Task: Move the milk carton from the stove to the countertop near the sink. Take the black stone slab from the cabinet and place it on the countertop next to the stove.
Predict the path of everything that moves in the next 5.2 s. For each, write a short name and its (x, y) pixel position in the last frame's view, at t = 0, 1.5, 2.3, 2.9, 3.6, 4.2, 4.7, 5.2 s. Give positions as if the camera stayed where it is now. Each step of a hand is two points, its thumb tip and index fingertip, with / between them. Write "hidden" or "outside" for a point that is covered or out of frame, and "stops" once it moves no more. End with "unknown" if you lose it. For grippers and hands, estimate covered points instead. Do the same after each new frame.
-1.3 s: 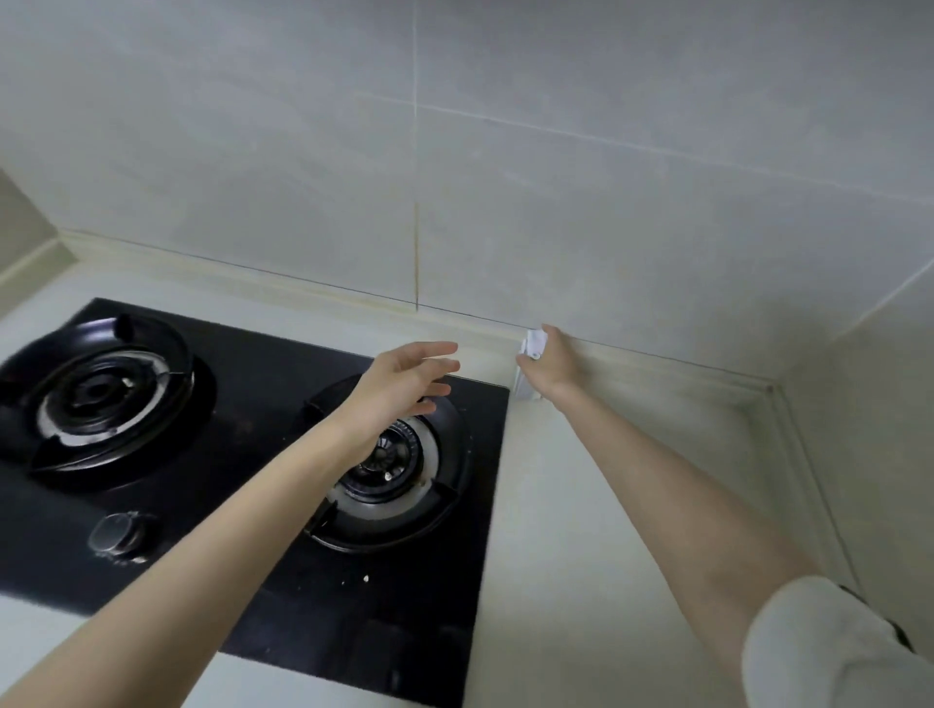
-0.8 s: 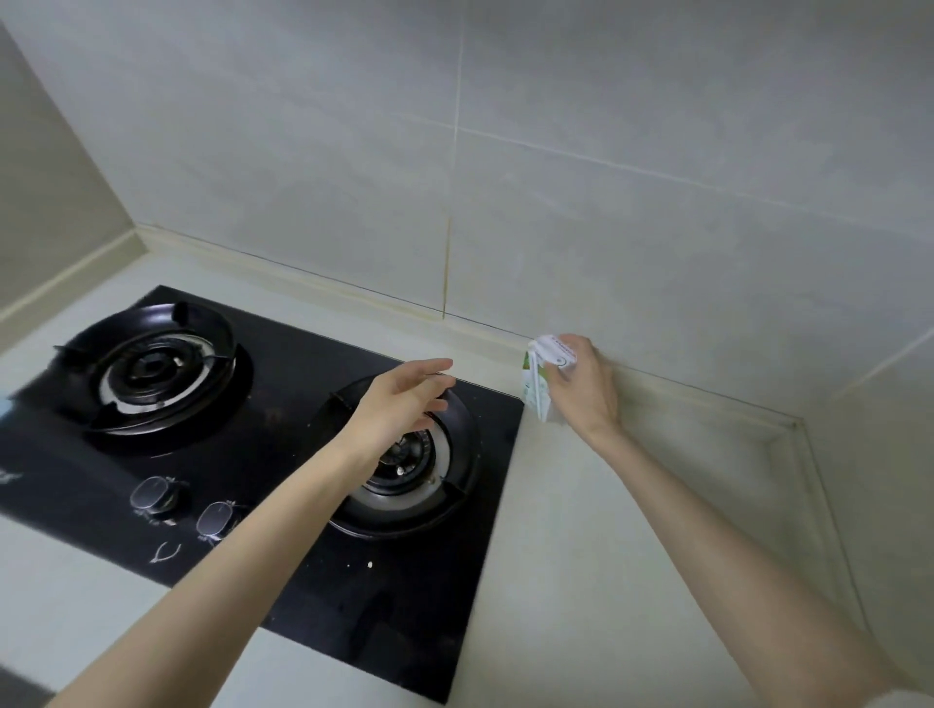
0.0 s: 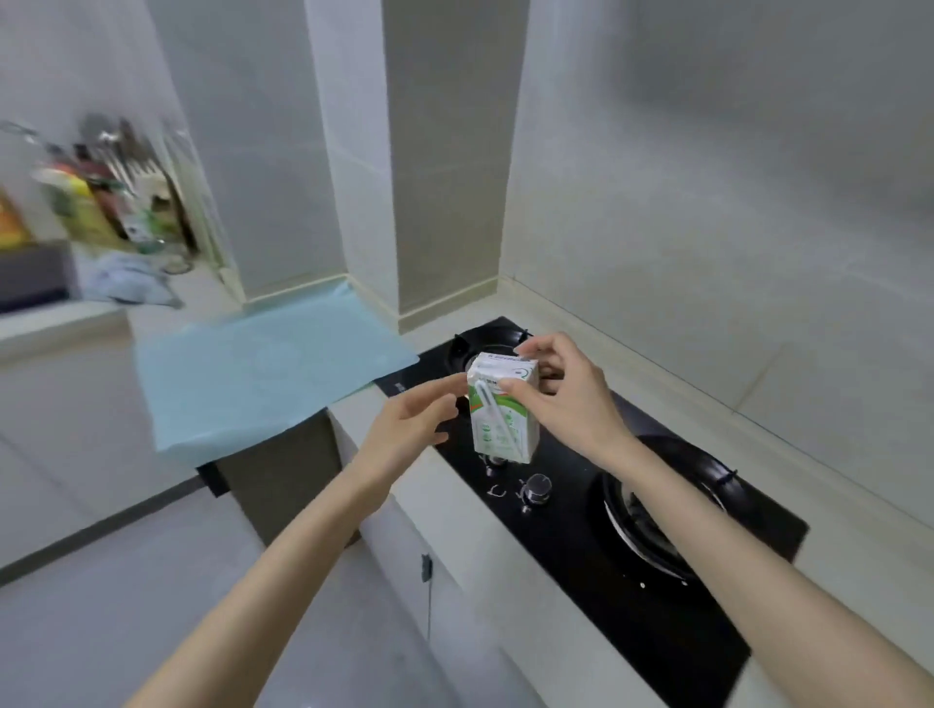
white and green milk carton: (502, 409) outside outside outside outside outside hidden hidden
left hand: (453, 392)/(473, 369) outside outside outside outside outside outside outside
right hand: (499, 383)/(516, 352) outside outside outside outside outside outside outside

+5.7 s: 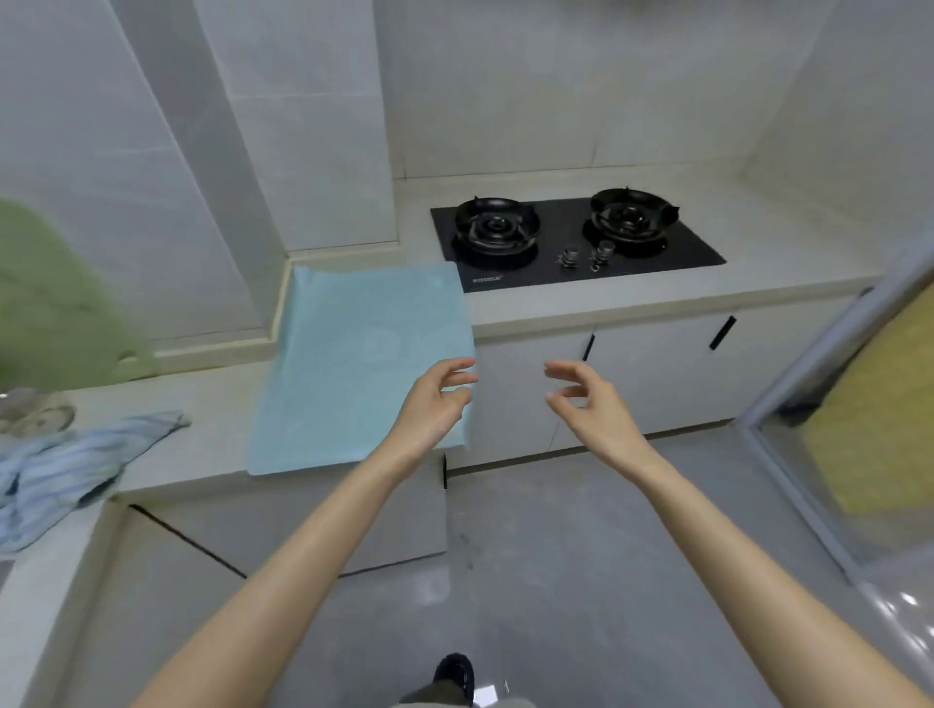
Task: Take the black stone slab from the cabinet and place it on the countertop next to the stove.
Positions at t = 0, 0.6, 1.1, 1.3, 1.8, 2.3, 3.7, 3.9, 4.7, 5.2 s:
wide white cabinet door: (518, 397) (518, 397) (518, 397) (511, 386) (506, 392) (481, 438) (413, 484) stops
left hand: (463, 388)/(473, 356) (555, 316)/(557, 305) (605, 328)/(589, 323) (611, 335)/(591, 329) (612, 375)/(603, 361) (584, 490)/(559, 471) (518, 490)/(499, 497) (526, 464)/(512, 466) (482, 441)/(476, 436) (477, 445)/(472, 441)
right hand: (550, 392)/(545, 362) (622, 300)/(615, 282) (646, 305)/(625, 289) (647, 308)/(626, 288) (643, 326)/(617, 319) (598, 429)/(557, 435) (553, 429)/(526, 427) (562, 416)/(538, 414) (497, 432)/(490, 431) (482, 444)/(471, 436)

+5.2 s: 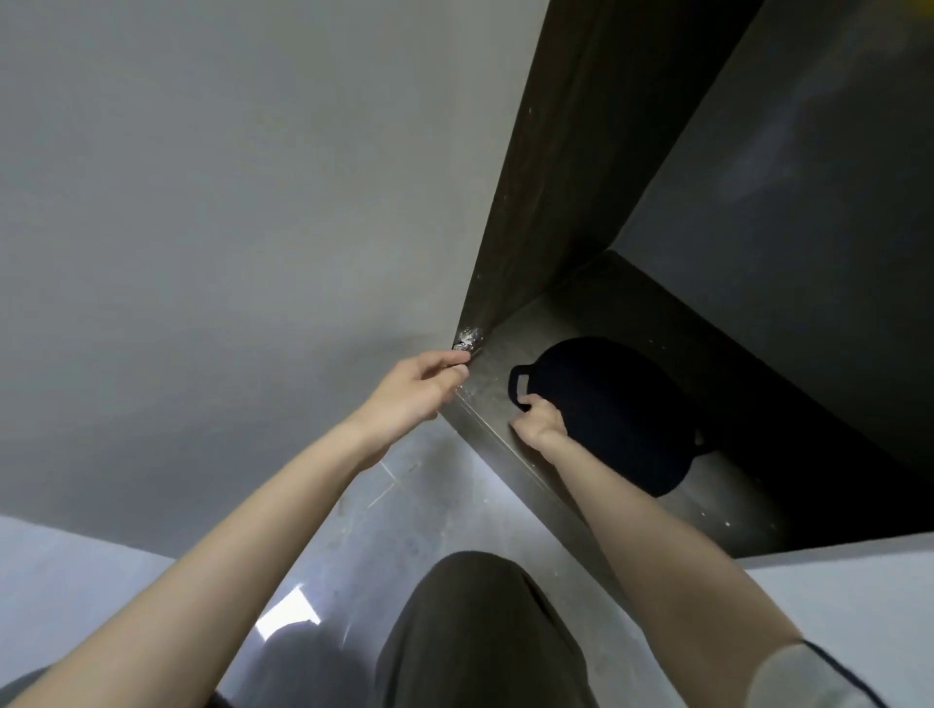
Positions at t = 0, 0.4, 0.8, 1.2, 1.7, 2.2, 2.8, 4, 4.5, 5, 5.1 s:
round black stone slab with handles: (611, 415) (604, 421) (559, 443) (556, 443) (572, 438) (570, 491) hidden hidden hidden hidden hidden
left hand: (465, 366)/(473, 355) (456, 382)/(464, 368) (457, 415)/(464, 408) (462, 454)/(464, 458) (470, 449)/(482, 453) (341, 499)/(364, 497) unknown
right hand: (516, 422)/(520, 396) (516, 433)/(516, 407) (490, 494)/(476, 460) (566, 533)/(524, 467) (582, 511)/(549, 453) (713, 652)/(593, 590) unknown

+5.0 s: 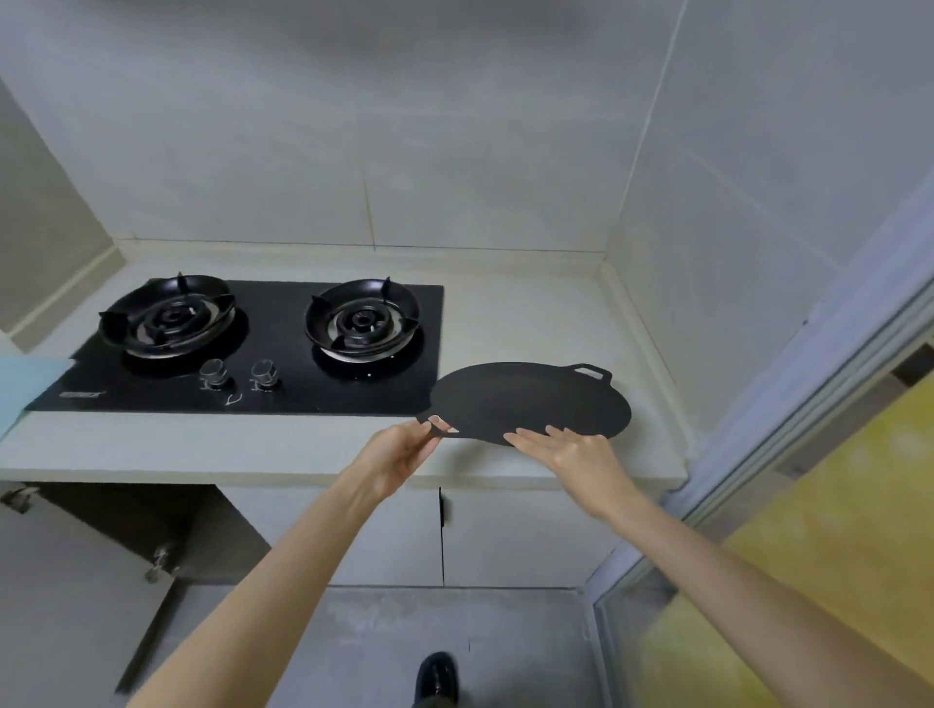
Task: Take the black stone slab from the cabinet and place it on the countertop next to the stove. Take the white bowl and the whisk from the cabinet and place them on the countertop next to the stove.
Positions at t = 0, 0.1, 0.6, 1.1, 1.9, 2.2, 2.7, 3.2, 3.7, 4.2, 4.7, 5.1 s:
round black stone slab with handles: (528, 403) (528, 387) (527, 346) (529, 320) (528, 309) stops
wide white cabinet door: (70, 599) (70, 599) (70, 599) (70, 599) (70, 599) (70, 599) (70, 599) (70, 599) outside outside outside (63, 580)
left hand: (429, 433)/(444, 423) (434, 409)/(448, 404) (447, 351)/(458, 349) (455, 317)/(446, 318) (445, 288)/(441, 285) (390, 289)/(386, 283) (119, 438)/(117, 423) outside outside outside outside outside/(12, 645)
right hand: (602, 508)/(527, 462) (597, 487)/(526, 444) (551, 385)/(505, 354) (540, 352)/(505, 331) (507, 337)/(488, 323) (452, 297)/(432, 288) (239, 369)/(206, 369) outside outside outside outside (12, 566)/outside

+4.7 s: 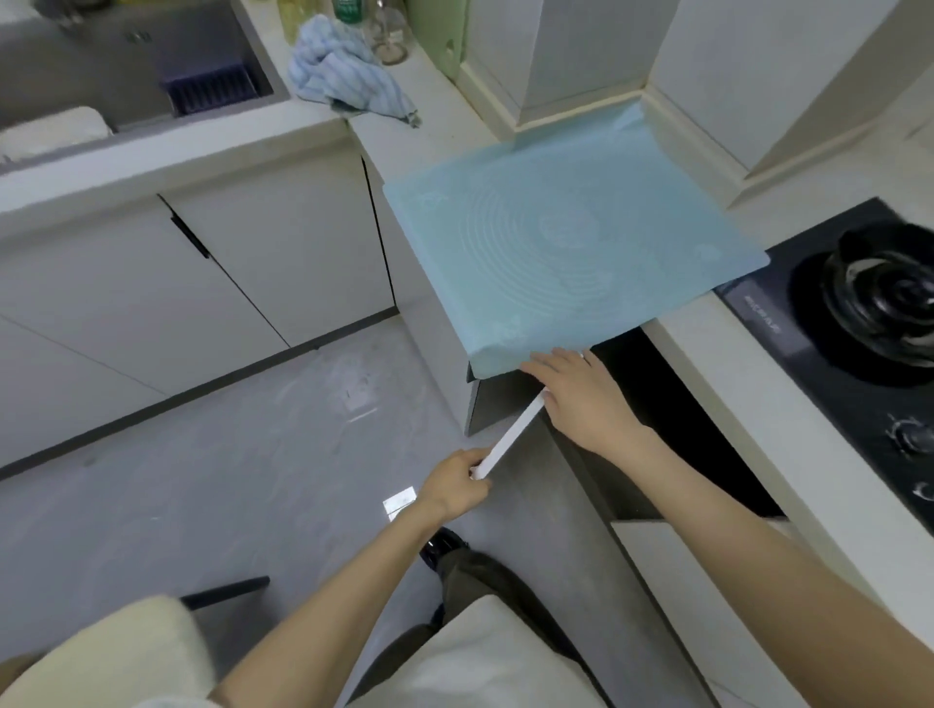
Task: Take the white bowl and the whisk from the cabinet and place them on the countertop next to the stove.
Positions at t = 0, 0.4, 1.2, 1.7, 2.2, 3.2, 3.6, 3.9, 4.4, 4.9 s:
wide white cabinet door: (522, 423) (579, 430) (547, 377) stops
left hand: (485, 483)/(501, 449) (596, 568)/(601, 532) outside outside outside outside outside outside outside outside
right hand: (551, 387)/(523, 357) (720, 552)/(699, 501) outside outside outside outside outside outside outside outside

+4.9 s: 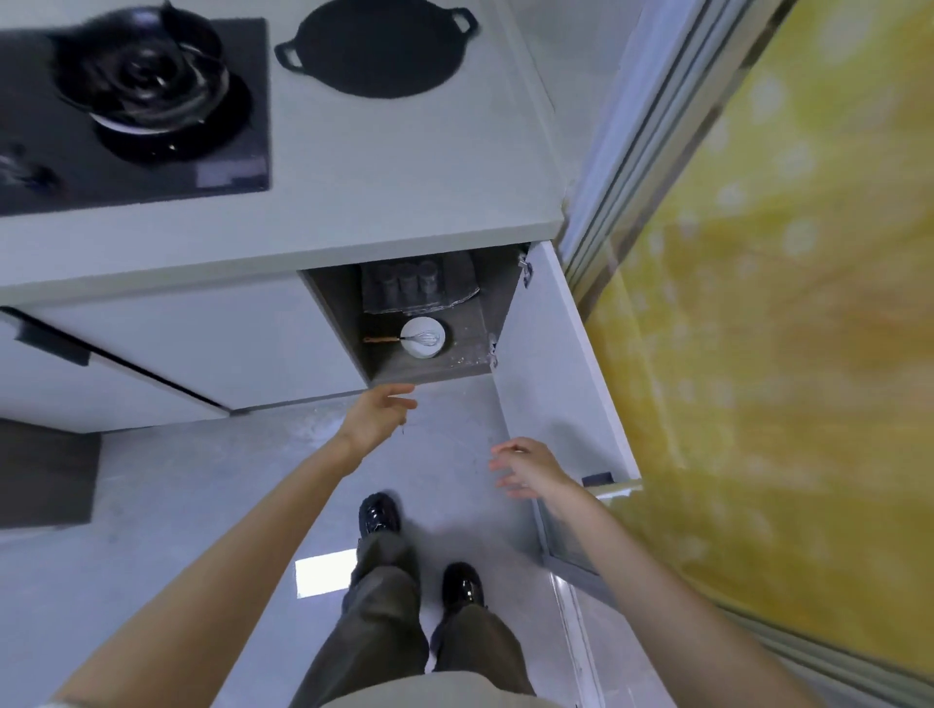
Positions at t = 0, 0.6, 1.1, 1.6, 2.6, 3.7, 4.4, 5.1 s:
white bowl: (423, 337) (423, 337) (423, 337) (423, 337) (427, 341) (433, 346) (407, 332) (424, 288)
wire whisk with wooden handle: (401, 339) (401, 339) (401, 339) (401, 339) (405, 344) (408, 351) (370, 344) (364, 311)
left hand: (398, 410)/(410, 392) (334, 352)/(343, 342) (373, 348)/(378, 340) (385, 350)/(389, 342) (388, 360)/(394, 358) (416, 347)/(415, 337) (390, 333)/(375, 321) (396, 291)/(373, 272)
right hand: (500, 452)/(494, 452) (421, 360)/(417, 361) (424, 357)/(420, 357) (431, 354)/(426, 357) (433, 359)/(432, 355) (449, 358)/(446, 362) (435, 350)/(432, 351) (523, 283)/(516, 295)

